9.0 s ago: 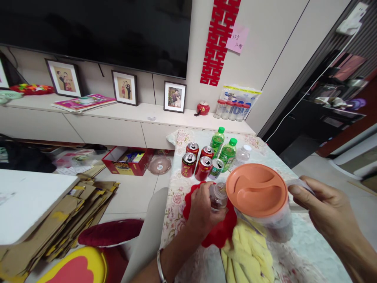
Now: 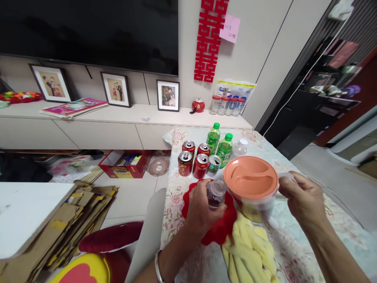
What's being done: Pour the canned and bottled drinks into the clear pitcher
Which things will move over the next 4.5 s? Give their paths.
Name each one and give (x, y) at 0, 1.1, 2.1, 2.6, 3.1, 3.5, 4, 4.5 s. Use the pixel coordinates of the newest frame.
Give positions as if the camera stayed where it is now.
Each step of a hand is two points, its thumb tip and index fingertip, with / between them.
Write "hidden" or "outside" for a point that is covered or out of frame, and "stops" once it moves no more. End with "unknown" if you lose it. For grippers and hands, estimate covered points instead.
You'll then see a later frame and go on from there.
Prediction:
white bottle cap: (273, 223) (273, 223) (272, 222) (273, 228) (237, 191) (222, 187) (215, 188) (216, 186)
left hand: (220, 205)/(211, 181) (221, 216)/(216, 194) (215, 208)/(207, 187) (220, 205)/(209, 186) (218, 205)/(208, 187) (216, 205)/(208, 188) stops

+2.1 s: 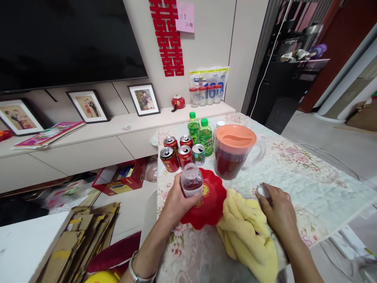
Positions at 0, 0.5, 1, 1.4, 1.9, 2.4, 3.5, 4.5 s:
white bottle cap: (262, 191) (258, 196) (207, 168) (190, 169) (187, 172) (189, 170) (188, 176) (192, 173)
right hand: (259, 193)/(260, 186) (253, 196)/(255, 187) (210, 173)/(205, 163) (195, 172)/(186, 160) (191, 176)/(180, 172) (189, 178)/(182, 174) (197, 182)/(186, 182) (198, 183)/(185, 173)

